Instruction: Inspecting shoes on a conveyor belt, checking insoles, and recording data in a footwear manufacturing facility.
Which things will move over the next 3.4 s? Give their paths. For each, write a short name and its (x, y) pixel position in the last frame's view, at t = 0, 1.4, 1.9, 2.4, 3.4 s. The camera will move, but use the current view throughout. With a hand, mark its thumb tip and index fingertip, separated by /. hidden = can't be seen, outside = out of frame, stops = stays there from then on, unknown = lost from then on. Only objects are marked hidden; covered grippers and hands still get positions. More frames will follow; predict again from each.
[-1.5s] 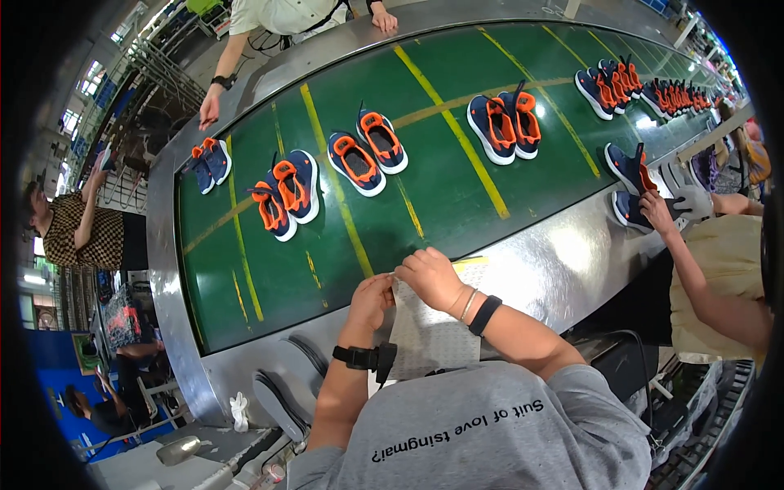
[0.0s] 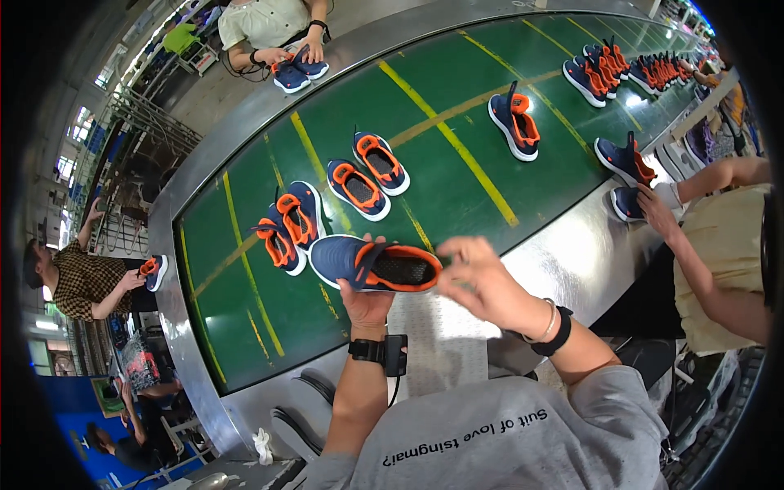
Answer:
navy and orange sneaker: (374, 265) (441, 199) (479, 170) stops
navy and orange sneaker: (358, 189) (358, 189) (358, 189) (358, 189) (337, 246)
white sticker sheet with yellow edge: (443, 341) (443, 341) (420, 350) stops
left hand: (340, 280)/(370, 237) (358, 277)/(365, 266) (373, 309)/(377, 299) (367, 309)/(370, 307) (322, 277)/(347, 270)
right hand: (447, 298)/(445, 292) (472, 237)/(477, 226) (404, 285)/(402, 279) (379, 315)/(377, 313) (379, 278)/(385, 277)

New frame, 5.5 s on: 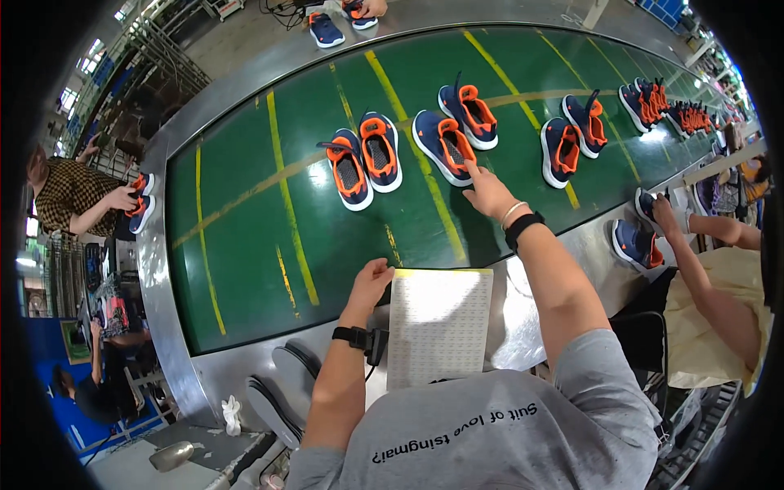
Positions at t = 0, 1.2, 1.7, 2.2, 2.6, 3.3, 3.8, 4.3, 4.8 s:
navy and orange sneaker: (350, 170) (350, 170) (351, 169) (321, 258) (306, 272) (288, 282) (298, 215) (351, 184) (351, 184)
white sticker sheet with yellow edge: (440, 325) (419, 333) (396, 342) (396, 342) (396, 342) (396, 342) (396, 342) (392, 335) (400, 364)
left hand: (392, 269)/(387, 261) (382, 277)/(384, 279) (360, 271)/(360, 271) (294, 260)/(320, 242) (289, 285)/(320, 245) (271, 295)/(304, 253) (263, 264)/(290, 246) (354, 290)/(356, 279) (339, 304)/(340, 295)
right hand: (465, 193)/(465, 176) (400, 268)/(400, 266) (367, 216)/(366, 214) (374, 303)/(377, 301) (352, 286)/(354, 281) (336, 282)/(337, 274) (330, 245)/(335, 233) (432, 278)/(437, 267) (446, 334)/(456, 316)

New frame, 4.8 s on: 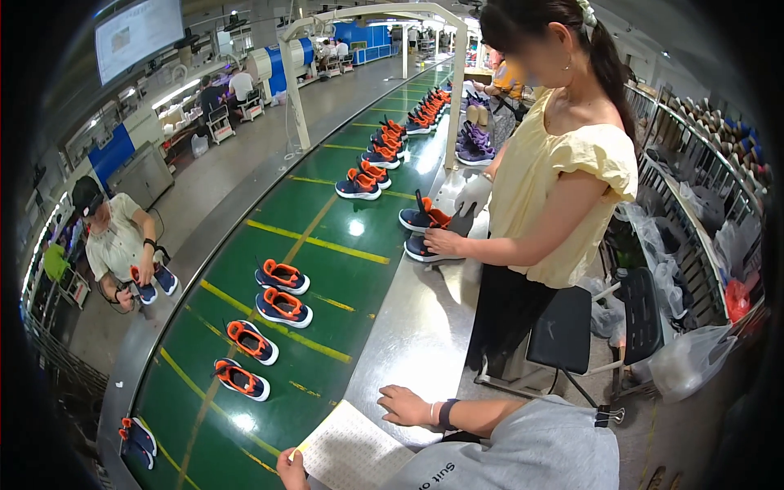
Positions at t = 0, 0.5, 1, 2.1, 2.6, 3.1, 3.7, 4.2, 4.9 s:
white sticker sheet with yellow edge: (352, 451) (353, 472) (359, 476) (357, 472) (361, 487) outside outside outside outside
left hand: (297, 453)/(296, 450) (300, 478)/(300, 472) (306, 485)/(304, 480) (315, 485)/(312, 482) outside outside outside (254, 487)/(239, 482) outside
right hand: (387, 417)/(380, 401) (343, 447)/(326, 435) (338, 456)/(337, 453) (346, 437)/(341, 434) (335, 445)/(337, 443) (313, 489)/(306, 488) outside (309, 473)/(312, 469) outside

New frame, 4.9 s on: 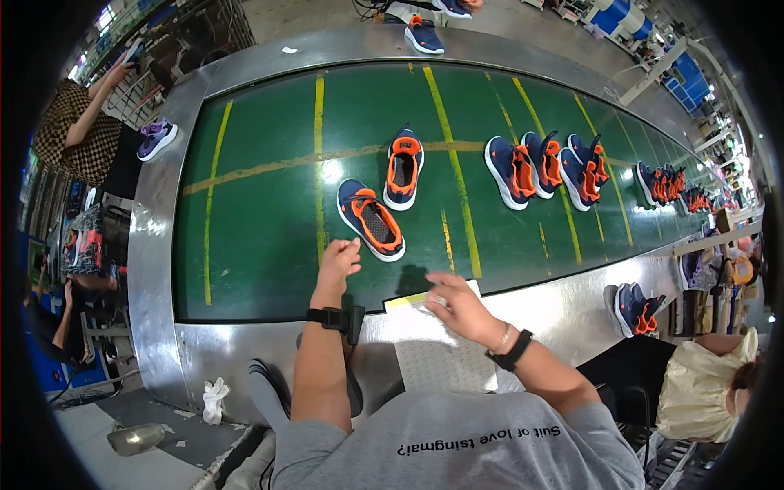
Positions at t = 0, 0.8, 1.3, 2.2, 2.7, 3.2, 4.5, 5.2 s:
navy and orange sneaker: (370, 219) (348, 272) (351, 287) (342, 222) (376, 163) stops
stack of gray insoles: (268, 391) (268, 391) (268, 391) (268, 391) (268, 391) (248, 370) (376, 294) (415, 310)
stack of gray insoles: (353, 392) (353, 392) (353, 392) (353, 392) (353, 392) (353, 392) (449, 326) (491, 352)
left hand: (362, 242)/(357, 247) (310, 289)/(354, 247) (336, 335)/(366, 255) (322, 206)/(340, 203) (376, 268)/(369, 259) (250, 383)/(232, 386) (378, 323)/(366, 283) (397, 316)/(412, 291)
right hand: (431, 305)/(433, 301) (427, 314)/(431, 312) (402, 312)/(405, 301) (423, 347)/(424, 322) (436, 358)/(433, 343) (397, 378)/(400, 364) (441, 337)/(441, 298) (494, 355)/(485, 317)

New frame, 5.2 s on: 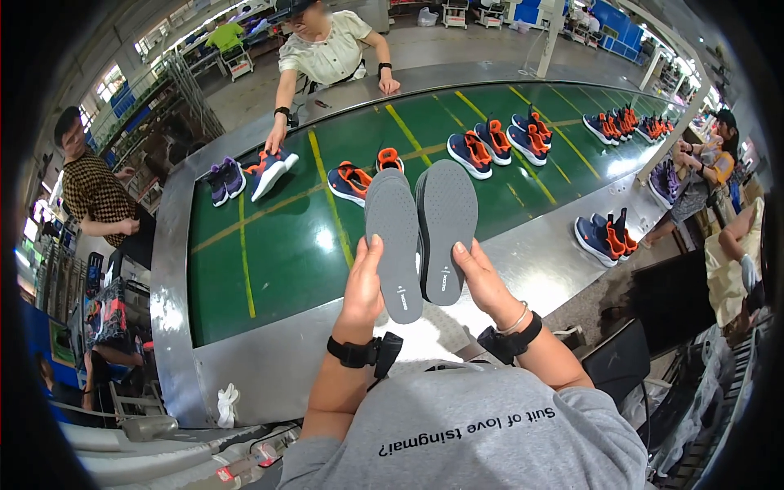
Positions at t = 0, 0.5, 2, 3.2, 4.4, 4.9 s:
stack of gray insoles: (393, 244) (373, 268) (296, 380) (296, 380) (296, 380) hidden
stack of gray insoles: (446, 232) (421, 252) (329, 361) (329, 361) (329, 361) hidden
left hand: (374, 237)/(385, 227) (353, 262)/(365, 252) (410, 425)/(404, 427) (509, 467)/(511, 465) outside outside
right hand: (458, 245)/(447, 229) (439, 258)/(427, 247) (412, 394)/(407, 391) (448, 409)/(444, 400) outside outside

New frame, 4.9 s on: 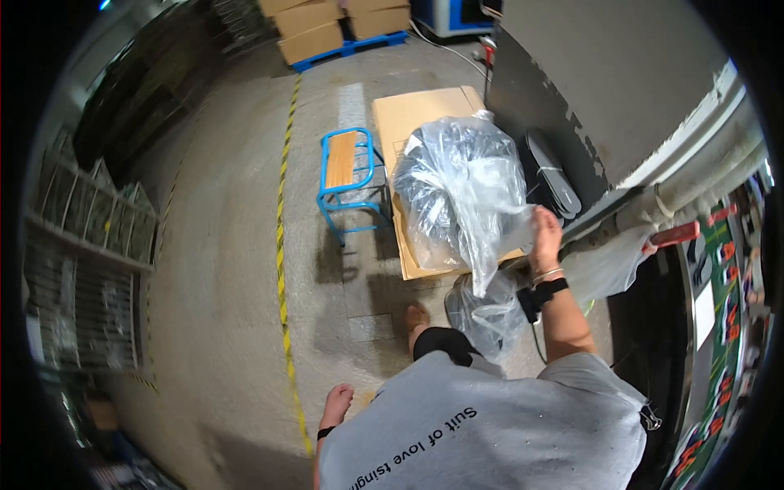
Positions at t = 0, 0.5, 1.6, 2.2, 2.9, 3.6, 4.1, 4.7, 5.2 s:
clear plastic bag of insoles: (463, 196) (468, 190) (455, 166) (457, 165) (455, 167) (466, 174) (442, 151) (396, 47) (430, 93)
left hand: (350, 391)/(352, 391) (372, 218)/(371, 207) (430, 189)/(438, 185) (442, 189)/(447, 187) (444, 194)/(448, 188) (435, 208)/(443, 215) (423, 84)/(436, 95) (397, 5)/(405, 6) (410, 43)/(419, 49)
right hand: (536, 210)/(531, 211) (602, 262)/(604, 258) (531, 255)/(538, 257) (529, 264)/(536, 266) (531, 265)/(540, 268) (448, 199)/(456, 200) (441, 179)/(450, 173) (437, 153)/(436, 159) (463, 201)/(485, 211)

